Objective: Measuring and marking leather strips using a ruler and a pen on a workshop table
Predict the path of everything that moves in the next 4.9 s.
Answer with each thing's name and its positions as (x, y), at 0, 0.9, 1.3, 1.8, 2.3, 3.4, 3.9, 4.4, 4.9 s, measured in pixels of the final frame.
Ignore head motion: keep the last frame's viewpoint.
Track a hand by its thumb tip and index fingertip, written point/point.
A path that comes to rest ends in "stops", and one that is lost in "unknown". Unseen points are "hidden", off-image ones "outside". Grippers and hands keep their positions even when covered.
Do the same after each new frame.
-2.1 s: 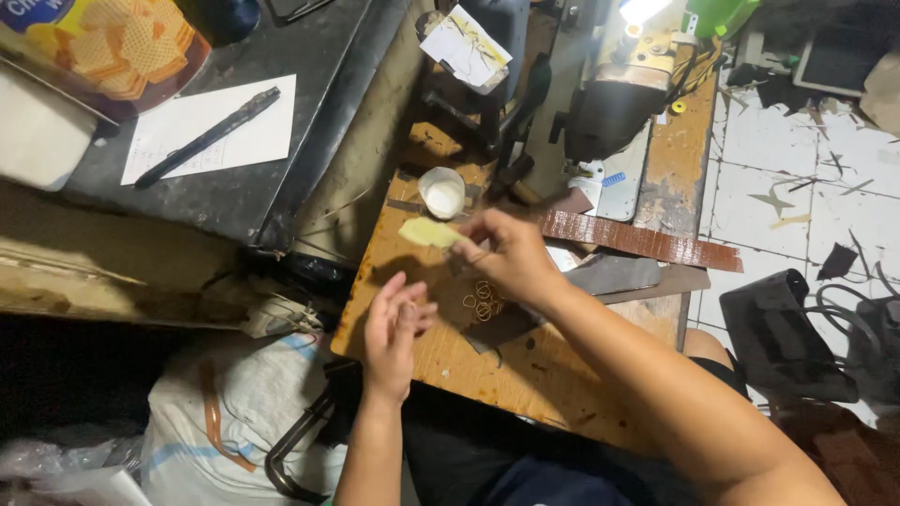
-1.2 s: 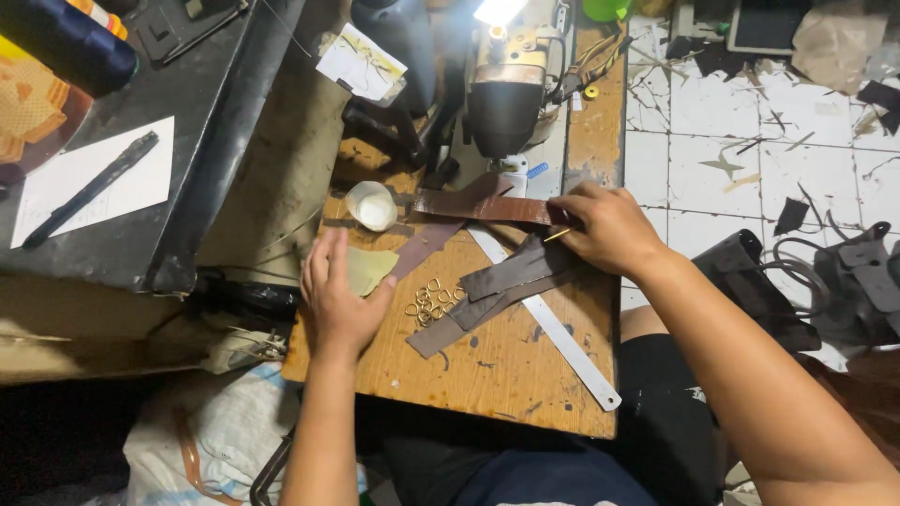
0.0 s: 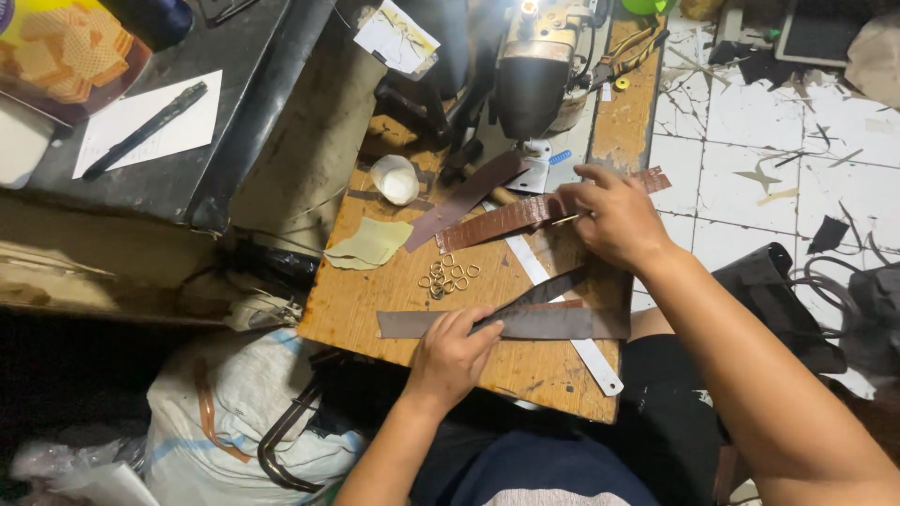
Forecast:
bunch of grey leather strips: (517, 318) (497, 325) (501, 329) (492, 345) (347, 318) (353, 294) (354, 270) stops
steel ruler: (558, 304) (563, 306) (619, 334) (622, 340) (626, 353) (636, 336) (620, 341) (611, 351) (658, 343)
thin brass-colored stick: (565, 219) (692, 328) (762, 389) hidden hidden hidden hidden hidden hidden
left hand: (496, 337)/(501, 327) (452, 298)/(456, 277) (510, 354)/(493, 305) (477, 359)/(504, 333) (346, 299)/(352, 271) (352, 285)/(318, 266) unknown
right hand: (582, 216)/(563, 189) (614, 373)/(617, 350) (699, 395)/(681, 369) (661, 374)/(644, 366) (656, 378)/(640, 369) (668, 372)/(671, 370) (661, 381)/(663, 377) (657, 395)/(657, 385) (661, 387)/(655, 408)

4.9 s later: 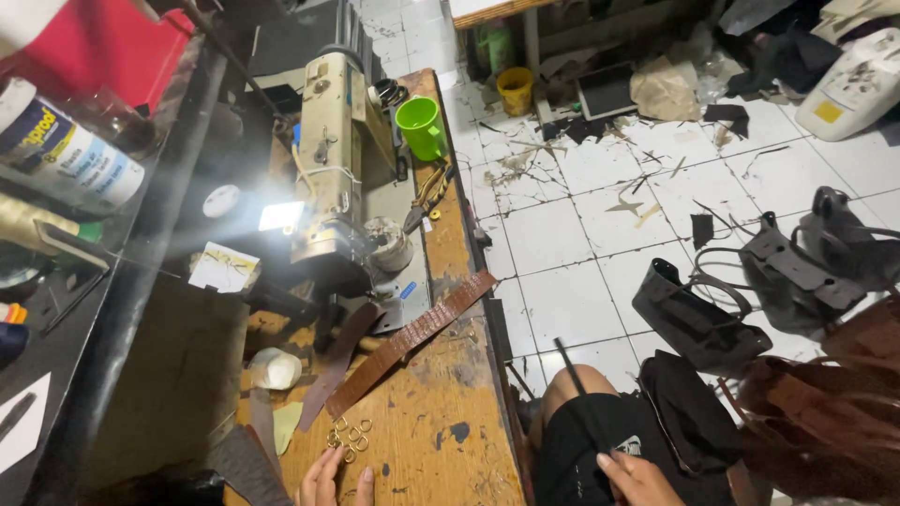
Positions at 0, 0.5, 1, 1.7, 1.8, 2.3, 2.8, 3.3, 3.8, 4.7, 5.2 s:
steel ruler: (588, 408) (630, 361) (538, 405) (537, 412) (543, 405) (541, 404) (550, 401) (538, 415) (525, 405) (518, 402) (504, 388)
mauve leather strip: (337, 364) (337, 364) (337, 364) (341, 359) (341, 356) (351, 351) (330, 383) (422, 502) (421, 495) (422, 493) (378, 486)
thin brass-colored stick: hidden hidden (604, 439) hidden hidden hidden hidden (564, 410) (534, 400) (527, 391) (517, 377)
left hand: (367, 467)/(342, 447) (372, 472)/(335, 452) (343, 440)/(339, 423) (344, 379)/(335, 359) (345, 378)/(333, 358) (336, 368)/(335, 357) (317, 388)/(318, 368) outside/(417, 479) outside/(408, 472) (423, 500)/(409, 466) (413, 469)/(396, 441)
right hand: (601, 456)/(607, 479) (632, 414)/(619, 416) (569, 441)/(571, 412) (565, 449)/(563, 418) (570, 445)/(571, 413) (563, 441)/(566, 410) (570, 438)/(571, 413) (535, 416)/(553, 412) (508, 411)/(536, 404) (502, 409)/(527, 398) (490, 390)/(520, 384)

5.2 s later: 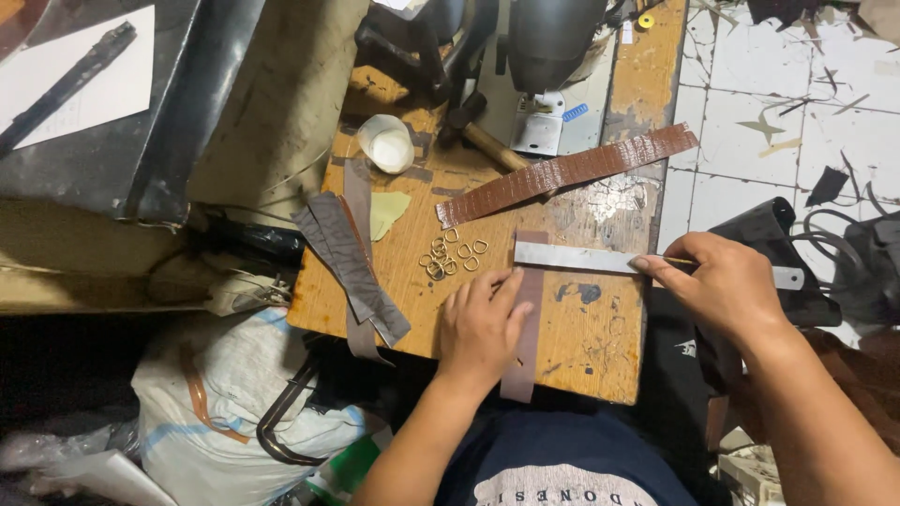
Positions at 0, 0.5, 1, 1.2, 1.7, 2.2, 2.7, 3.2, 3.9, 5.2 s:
steel ruler: (652, 266) (665, 278) (688, 301) (686, 309) (682, 327) (688, 337) (705, 314) (748, 287) (741, 296) (718, 311)
mauve leather strip: (529, 315) (548, 289) stops
brass D-ring: hidden (479, 242) (522, 289) (522, 304) (513, 322) (511, 324) (521, 312) (543, 286) (538, 298) (531, 308)
thin brass-colored stick: (678, 260) (698, 278) (723, 313) (725, 318) (719, 331) (711, 335) (746, 332) (834, 321) (800, 323) (769, 326)
left hand: (528, 307)/(519, 273) (484, 249)/(479, 234) (513, 285)/(519, 272) (511, 306)/(517, 291) (504, 330)/(506, 314) (498, 328)/(503, 315) (509, 320)/(514, 304) (527, 296)/(530, 277) (525, 305)/(531, 287) (519, 316)/(524, 300)
right hand: (640, 262)/(670, 268) (663, 275)/(681, 284) (677, 299)/(706, 295) (680, 313)/(706, 303) (671, 329)/(700, 319) (669, 341)/(698, 333) (686, 311)/(727, 308) (736, 288)/(798, 281) (715, 295)/(760, 289) (700, 310)/(745, 298)

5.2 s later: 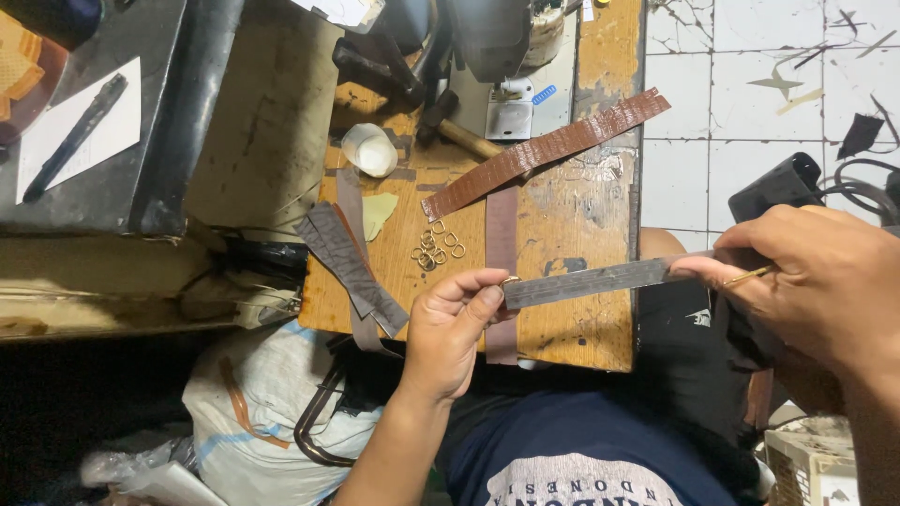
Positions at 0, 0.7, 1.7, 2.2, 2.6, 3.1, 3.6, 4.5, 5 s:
steel ruler: (696, 267) (691, 271) (673, 256) (687, 260) (672, 263) (676, 256) (668, 250) (661, 243) (658, 245)
mauve leather strip: (502, 261) (502, 261) (502, 261) (522, 279) (519, 268) stops
brass D-ring: (509, 284) (508, 286) (472, 277) (458, 273) stops
thin brass-colored stick: (748, 275) (734, 278) (709, 256) (722, 261) (697, 262) (700, 263) (694, 267) stops
left hand: (497, 292)/(502, 277) (495, 294)/(502, 279) (473, 270)/(479, 251) (531, 317)/(535, 297) (536, 325)/(533, 298) (537, 327)/(538, 279) (539, 328)/(537, 272) stops
right hand: (676, 267)/(724, 252) (676, 268)/(719, 259) (668, 257)/(694, 266) (679, 262)/(706, 270) (662, 268)/(687, 268) (661, 261)/(696, 259) (661, 263)/(692, 259) (654, 262)/(684, 257) (655, 262)/(684, 255)

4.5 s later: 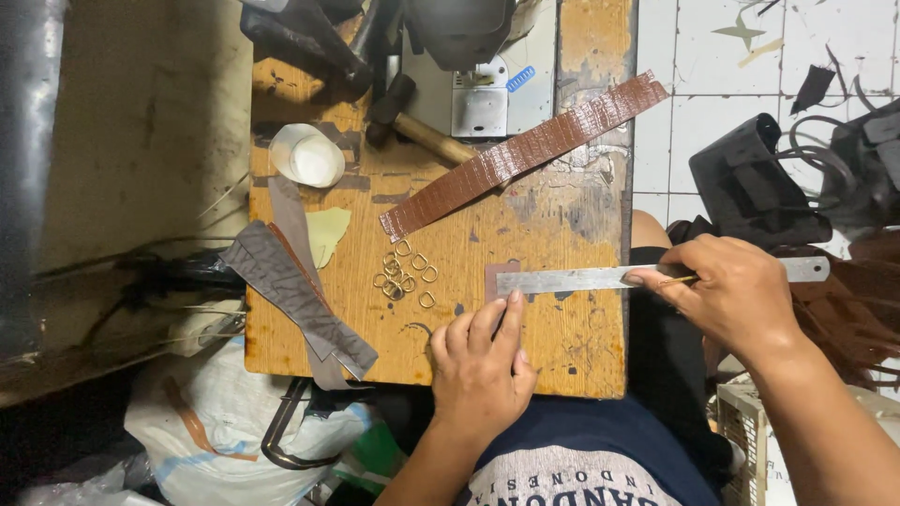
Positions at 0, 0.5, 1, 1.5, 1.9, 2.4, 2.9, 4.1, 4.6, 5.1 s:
steel ruler: (657, 275) (653, 277) (648, 285) (504, 389) (504, 389) (504, 389) (504, 389) (504, 389) (663, 290) (659, 276)
thin brass-colored stick: (676, 280) (676, 276) (674, 278) (469, 200) (393, 185) (410, 186) stops
black pen: outside outside outside outside outside outside hidden (853, 358) (722, 299) (717, 298)
left hand: (522, 357)/(518, 297) (522, 360)/(517, 296) (521, 358)/(515, 295) (535, 349)/(511, 332) (536, 355)/(514, 323) (535, 352)/(511, 293) (522, 367)/(501, 309) (537, 357)/(517, 302) stops
right hand: (638, 274)/(668, 266) (639, 274)/(668, 262) (635, 275)/(660, 263) (500, 223)/(484, 200) (419, 187)/(405, 177) outside outside (844, 304)/(800, 299) (725, 284)/(697, 253) (733, 287)/(694, 252)

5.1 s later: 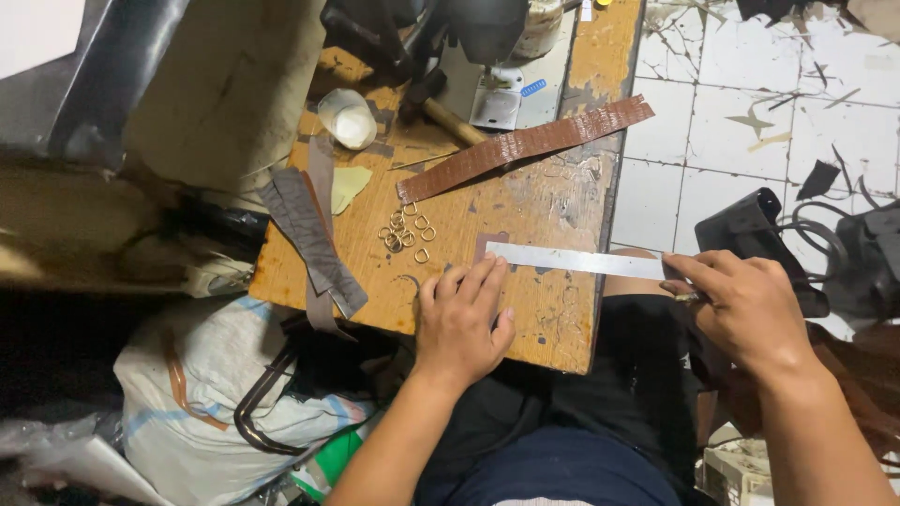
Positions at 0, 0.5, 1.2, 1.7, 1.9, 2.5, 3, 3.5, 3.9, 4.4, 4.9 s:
steel ruler: (633, 266) (633, 271) (639, 275) (620, 262) (620, 262) (620, 262) (620, 262) (615, 266) (670, 240) (660, 300) (634, 313)
mauve leather strip: (481, 253) (481, 253) (481, 253) (481, 253) (481, 253) (481, 253) (481, 253) (481, 253) (490, 290) (499, 266) (499, 266)
black pen: (685, 295) (697, 305) (711, 300) (603, 245) (533, 225) (517, 227) (518, 224) (643, 250) (725, 251) (690, 295) (660, 301)
left hand: (507, 314)/(504, 261) (498, 309)/(504, 259) (479, 290)/(498, 254) (495, 291)/(500, 254) (491, 296)/(494, 265) (490, 297)/(480, 298) (488, 298)/(481, 296) (492, 301)/(502, 255) (492, 338)/(494, 300) (460, 269)/(467, 238) (519, 361)/(505, 313)
right hand: (704, 295)/(669, 257) (688, 294)/(672, 266) (675, 303)/(691, 254) (563, 257)/(562, 233) (499, 235)/(501, 232) (490, 240)/(493, 233) (491, 235)/(494, 231) (623, 255)/(645, 233) (693, 257)/(714, 283) (670, 304)/(702, 319) (635, 317)/(670, 315)

